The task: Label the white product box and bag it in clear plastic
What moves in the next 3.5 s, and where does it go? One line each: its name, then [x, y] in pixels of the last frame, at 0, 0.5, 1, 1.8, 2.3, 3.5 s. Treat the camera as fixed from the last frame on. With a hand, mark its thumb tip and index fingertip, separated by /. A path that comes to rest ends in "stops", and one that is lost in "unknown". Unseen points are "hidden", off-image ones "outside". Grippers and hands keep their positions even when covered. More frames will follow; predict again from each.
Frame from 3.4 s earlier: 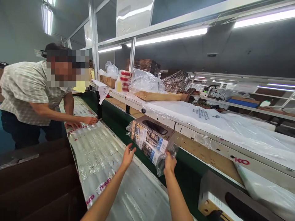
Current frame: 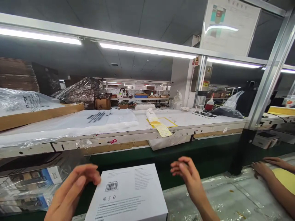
white product box: [129, 196] [129, 196] [129, 196] [129, 196] [137, 210] [134, 211]
right hand: [179, 164]/[177, 162] [168, 133]/[170, 133] [166, 136]/[163, 135] [164, 139]/[163, 140] [131, 188]/[136, 193] [123, 196]/[123, 194]

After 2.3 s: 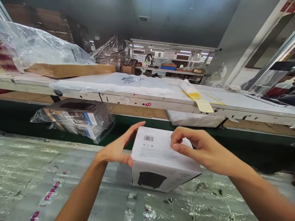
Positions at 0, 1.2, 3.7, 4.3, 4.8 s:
white product box: [162, 160] [158, 159] [166, 175] stops
left hand: [137, 164]/[146, 123] [140, 173]/[142, 133] [79, 161]/[99, 135] [135, 210]/outside [135, 188]/[125, 182]
right hand: [172, 144]/[174, 149] [158, 147]/[158, 146] [171, 200]/[152, 199] outside/[176, 170] [192, 190]/[199, 192]

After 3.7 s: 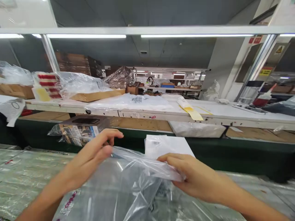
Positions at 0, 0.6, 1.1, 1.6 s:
clear plastic bag: [127, 187] [177, 208] [174, 203] [179, 197]
left hand: [121, 147]/[126, 136] [153, 178]/[158, 185] [151, 171]/[143, 169] [140, 188]/[141, 191]
right hand: [175, 178]/[163, 176] [187, 190]/[176, 155] [190, 174]/[196, 176] [214, 162]/[213, 174]

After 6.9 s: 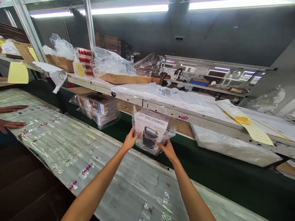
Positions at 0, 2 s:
white product box: [150, 131] [170, 142]
clear plastic bag: [152, 129] [172, 141]
left hand: [140, 131]/[138, 124] [135, 156]/[139, 156]
right hand: [157, 140]/[160, 135] [185, 142]/[181, 144]

